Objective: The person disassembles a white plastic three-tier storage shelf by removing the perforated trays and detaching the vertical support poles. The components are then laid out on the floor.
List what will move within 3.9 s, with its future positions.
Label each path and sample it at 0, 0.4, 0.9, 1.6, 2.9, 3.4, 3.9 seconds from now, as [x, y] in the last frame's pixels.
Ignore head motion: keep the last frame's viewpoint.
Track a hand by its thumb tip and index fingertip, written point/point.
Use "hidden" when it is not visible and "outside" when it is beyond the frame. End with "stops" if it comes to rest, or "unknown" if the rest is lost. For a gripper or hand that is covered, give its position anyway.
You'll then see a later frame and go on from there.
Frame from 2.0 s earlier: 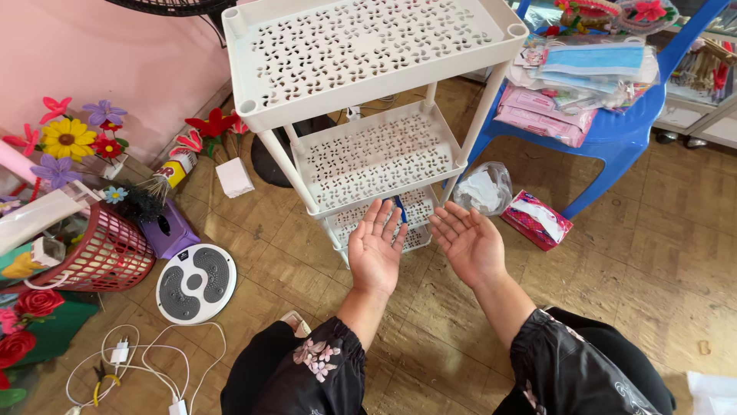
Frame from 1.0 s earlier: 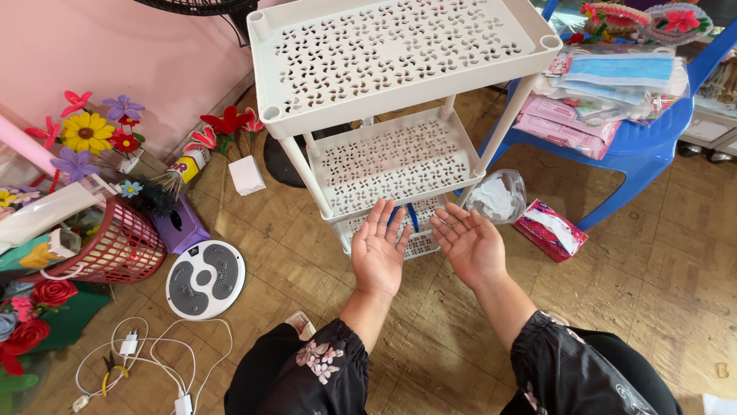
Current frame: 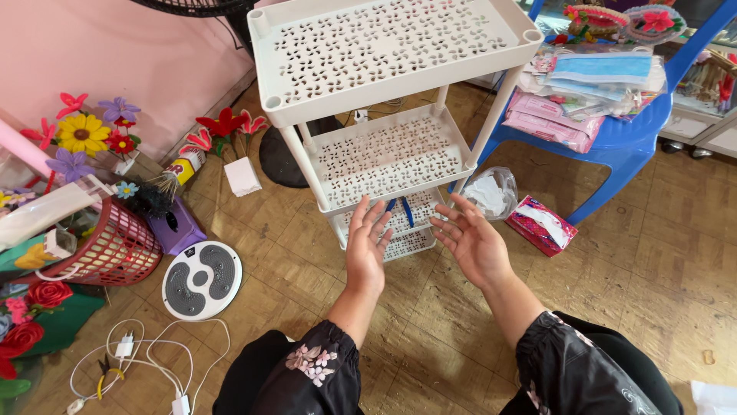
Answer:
blue-handled pliers: [401, 209] [401, 209] [401, 209] [394, 224] [511, 197] [621, 157] [620, 138]
left hand: [364, 224]/[366, 198] [374, 231]/[361, 195] [332, 222]/[312, 193] [332, 221]/[321, 199] [413, 211]/[409, 175] [416, 190]/[409, 181] [424, 183]/[419, 177]
right hand: [470, 212]/[453, 196] [444, 221]/[458, 184] [416, 219]/[419, 208] [386, 231]/[390, 219] [532, 200]/[520, 195] [622, 151]/[623, 157] [602, 144]/[622, 150]

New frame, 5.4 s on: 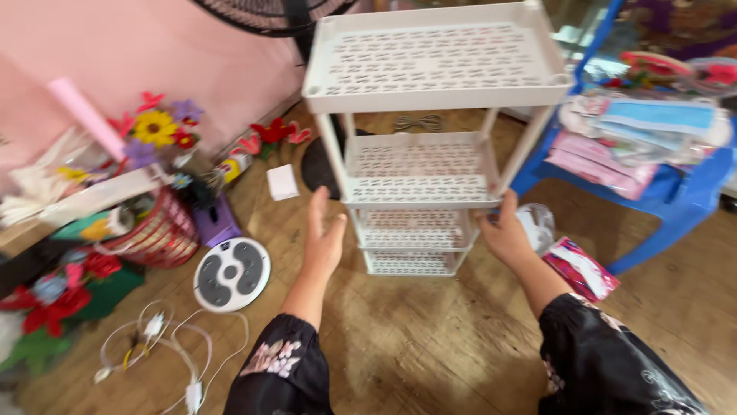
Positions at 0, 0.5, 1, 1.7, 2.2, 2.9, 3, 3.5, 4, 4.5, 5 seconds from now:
white plastic shelf frame: [419, 184] [420, 192] [418, 199] [393, 199] [387, 193] [389, 217] stops
white perforated tray: [435, 55] [448, 67] [437, 77] [409, 92] [390, 82] [383, 97] stops
white support pole: [488, 123] [488, 128] [478, 137] hidden hidden hidden hidden outside stops
white support pole: [333, 157] [340, 166] [341, 186] [324, 204] [326, 199] [326, 226] stops
left hand: [343, 213]/[322, 185] [362, 214]/[349, 191] [356, 228]/[357, 214] [349, 229]/[345, 228] [353, 236]/[343, 222] [318, 182]/[332, 162] [314, 167]/[335, 158] [312, 162]/[334, 147] [324, 184]/[341, 160] [327, 194]/[345, 175] [307, 224]/[334, 217]
right hand: [476, 214]/[496, 188] [476, 222]/[508, 184] [491, 220]/[501, 192] [474, 197]/[479, 181] [438, 199]/[455, 168] [412, 224]/[418, 190] [413, 224]/[417, 189] [413, 225]/[417, 192] [421, 241]/[423, 207] [413, 236]/[415, 205] [386, 192]/[377, 169]

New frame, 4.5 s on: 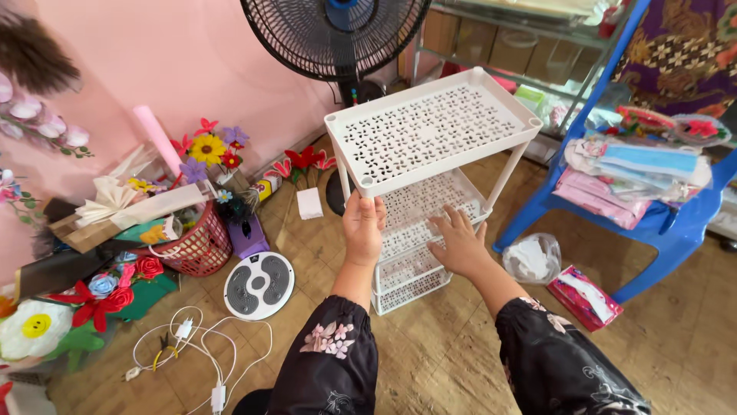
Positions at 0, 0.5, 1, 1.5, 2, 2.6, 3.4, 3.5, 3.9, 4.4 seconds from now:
white perforated tray: [428, 134] [428, 134] [437, 134] [436, 141] [439, 131] [434, 120] [432, 127] [430, 118] stops
left hand: [364, 202]/[376, 189] [344, 227]/[364, 225] [340, 149]/[338, 132] [342, 149]/[347, 139] [324, 149]/[335, 147] [338, 145]/[353, 139] [332, 147]/[354, 142] [336, 162]/[368, 161] [350, 186]/[372, 176] [340, 163]/[337, 153]
right hand: [429, 247]/[431, 220] [415, 200]/[410, 180] [420, 197]/[419, 176] [442, 202]/[439, 178] [536, 148]/[529, 122] [540, 121]/[519, 118] [527, 131]/[531, 111] [521, 138]/[555, 108] [446, 163]/[443, 129] [454, 152]/[448, 131]

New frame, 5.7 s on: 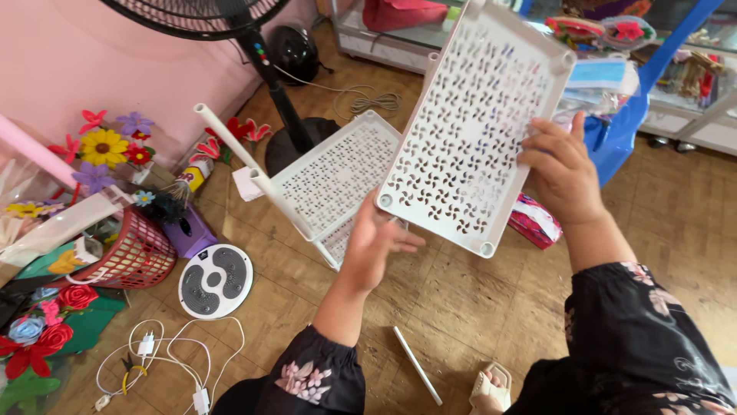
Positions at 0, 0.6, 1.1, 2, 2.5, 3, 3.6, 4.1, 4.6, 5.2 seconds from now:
white perforated tray: [474, 129] [462, 220] [452, 237] [464, 224] stops
clear plastic bag of tissues: [492, 171] [492, 171] [492, 171] [492, 171] [492, 171] [492, 171] [493, 168] [495, 176] [470, 192] [435, 252]
left hand: [396, 218]/[390, 182] [428, 264]/[427, 263] [374, 184]/[372, 170] [375, 176]/[374, 154] [372, 176]/[370, 153] [369, 171]/[368, 148] [373, 177]/[373, 151] [369, 171]/[369, 146] [373, 170]/[354, 138] [415, 259]/[415, 253]
right hand: [531, 159]/[519, 161] [469, 271]/[470, 252] [465, 278]/[462, 271] [470, 276]/[469, 274] [470, 228]/[474, 215] [478, 209]/[479, 193] [466, 203]/[469, 194] [476, 214]/[476, 199] [460, 236]/[461, 226] [451, 282]/[440, 279]

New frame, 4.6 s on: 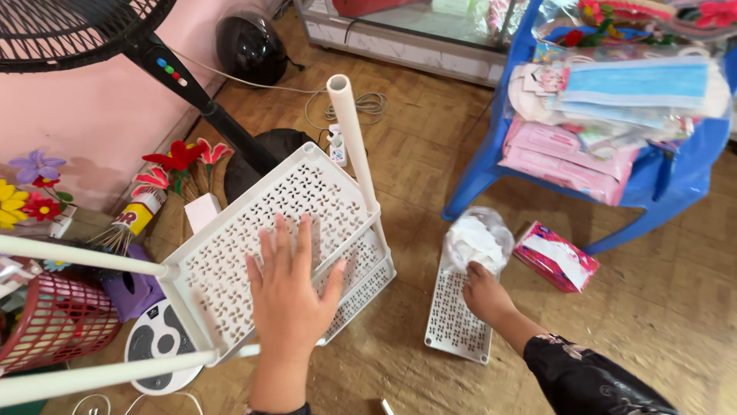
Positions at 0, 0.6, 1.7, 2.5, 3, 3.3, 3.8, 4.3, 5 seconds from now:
clear plastic bag of tissues: [478, 242] [435, 344] [471, 329] [509, 235] [530, 205] [524, 216] [523, 200] [530, 212] [530, 212]
white support pole: [387, 408] [387, 408] [387, 408] [387, 408] [387, 408] [387, 408] [387, 408] [387, 408] outside
left hand: [336, 266]/[303, 222] [412, 319]/[412, 308] [420, 301]/[419, 291] [419, 315]/[421, 305] [405, 315]/[407, 305] [418, 300]/[419, 287] [415, 298]/[418, 285] [394, 313]/[395, 300] [329, 410]/[336, 393]
right hand: [466, 286]/[468, 270] [457, 369]/[444, 363] [474, 331]/[469, 300] [535, 220]/[538, 223] [571, 193]/[571, 198] [537, 191]/[536, 196] [515, 194]/[521, 183] [453, 299]/[450, 292] outside

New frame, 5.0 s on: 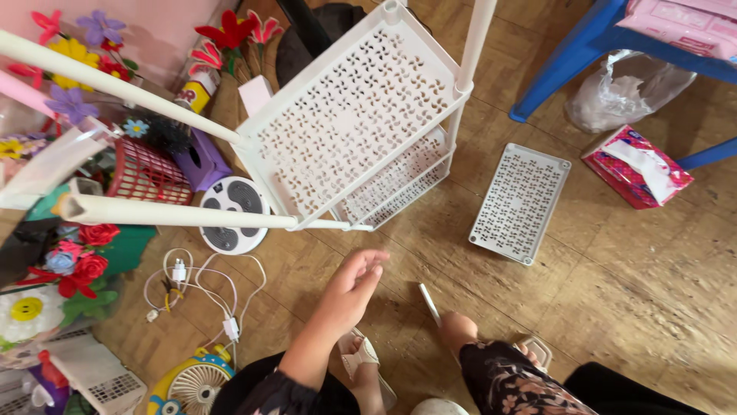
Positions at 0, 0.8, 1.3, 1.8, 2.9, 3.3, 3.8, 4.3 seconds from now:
white support pole: [438, 317] [511, 201] [514, 226] [520, 274] hidden hidden hidden hidden
white support pole: [179, 214] [179, 214] [179, 214] [245, 229] [196, 161] [170, 124] [590, 49] [582, 8]
white support pole: [121, 90] [121, 90] [121, 90] [121, 90] [121, 90] [108, 61] [589, 29] outside
left hand: [377, 271]/[383, 260] [381, 260]/[388, 250] [314, 251]/[319, 240] [326, 218]/[323, 197] [342, 218]/[290, 174] [345, 212]/[289, 173] [340, 212]/[286, 174] [347, 206]/[282, 173]
right hand: [440, 327]/[444, 328] [511, 202]/[531, 207] [434, 168]/[434, 157] [268, 192]/[289, 187] [186, 110]/[185, 75] [169, 92]/[156, 54] outside/[568, 2] [501, 18]/outside

